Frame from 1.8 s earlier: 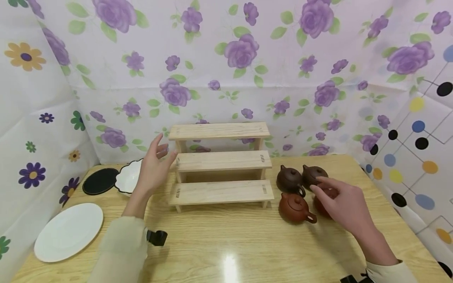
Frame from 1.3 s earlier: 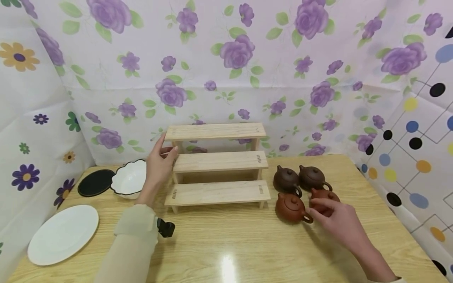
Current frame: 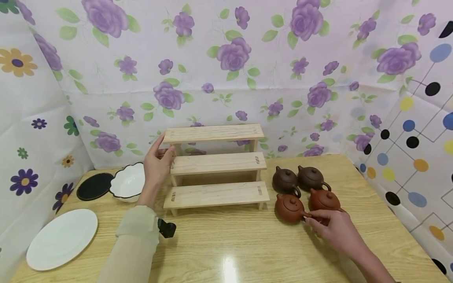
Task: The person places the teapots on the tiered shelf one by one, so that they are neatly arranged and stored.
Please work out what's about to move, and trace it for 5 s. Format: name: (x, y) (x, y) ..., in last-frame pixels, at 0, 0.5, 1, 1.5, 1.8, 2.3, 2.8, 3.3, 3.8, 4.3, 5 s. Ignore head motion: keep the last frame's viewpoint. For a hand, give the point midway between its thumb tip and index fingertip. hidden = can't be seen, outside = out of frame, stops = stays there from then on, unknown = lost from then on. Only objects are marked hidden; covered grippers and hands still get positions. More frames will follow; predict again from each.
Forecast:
red-brown clay teapot: (290, 208) (289, 208) (291, 204) (291, 195) (288, 186) (277, 174) (262, 163) (246, 156) (233, 150) (222, 141) (203, 128)
right hand: (300, 215) (301, 214) (304, 209) (306, 200) (303, 189) (292, 174) (276, 163) (261, 156) (248, 148) (237, 139) (217, 126)

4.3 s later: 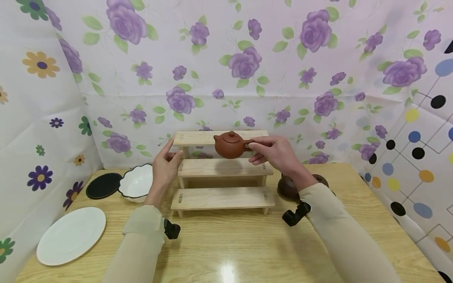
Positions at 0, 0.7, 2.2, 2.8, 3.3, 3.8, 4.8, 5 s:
red-brown clay teapot: (230, 145) (212, 132) (186, 131) stops
right hand: (245, 144) (226, 130) (198, 128) (199, 127) (213, 121) (260, 126) (339, 186) (343, 195)

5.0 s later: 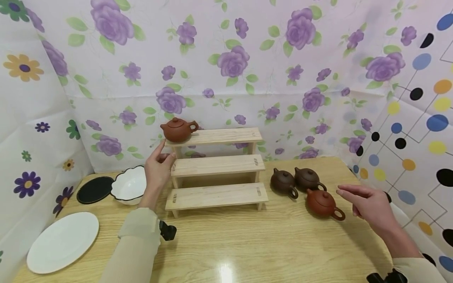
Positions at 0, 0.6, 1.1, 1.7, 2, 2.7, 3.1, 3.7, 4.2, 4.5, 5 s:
red-brown clay teapot: (321, 204) (321, 204) (321, 204) (321, 204) (322, 204) (321, 204) (319, 193) (306, 177) (290, 165) (277, 160) (264, 149)
right hand: (332, 187) (333, 199) (332, 204) (330, 209) (332, 209) (334, 209) (332, 198) (320, 181) (305, 166) (293, 161) (280, 149)

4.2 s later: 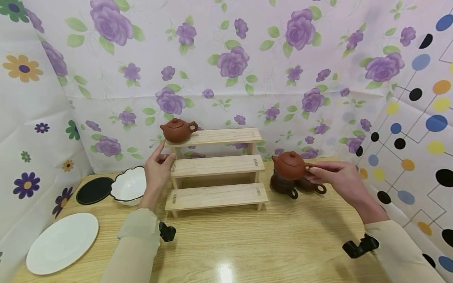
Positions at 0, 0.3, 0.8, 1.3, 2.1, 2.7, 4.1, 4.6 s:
red-brown clay teapot: (290, 166) (277, 160) (264, 149) (249, 134) (236, 125) (233, 125) stops
right hand: (305, 167) (293, 161) (279, 149) (264, 135) (251, 126) (247, 125) stops

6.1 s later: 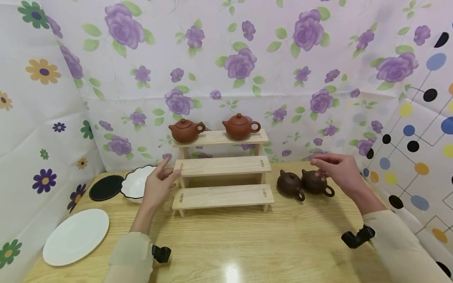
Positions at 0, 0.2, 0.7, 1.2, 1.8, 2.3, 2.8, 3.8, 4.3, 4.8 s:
dark brown clay teapot: (289, 184) (289, 184) (289, 184) (289, 184) (288, 184) (289, 184) (289, 185) (291, 171) (284, 161) (258, 157)
left hand: (173, 161) (175, 166) (177, 169) stops
right hand: (306, 159) (310, 169) (304, 185) (297, 191) (295, 191) (294, 192) (296, 191) (302, 177) (296, 165) (273, 156)

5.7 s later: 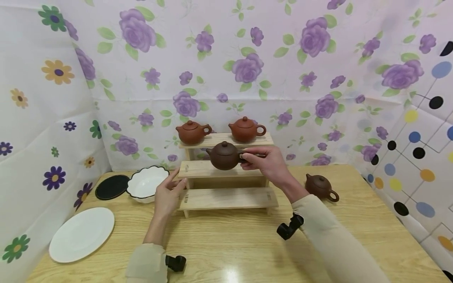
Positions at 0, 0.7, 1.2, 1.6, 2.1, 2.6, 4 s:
dark brown clay teapot: (224, 156) (201, 159) (196, 161) stops
right hand: (240, 154) (217, 155) (210, 157) (206, 158) (207, 159) (208, 159) (293, 162)

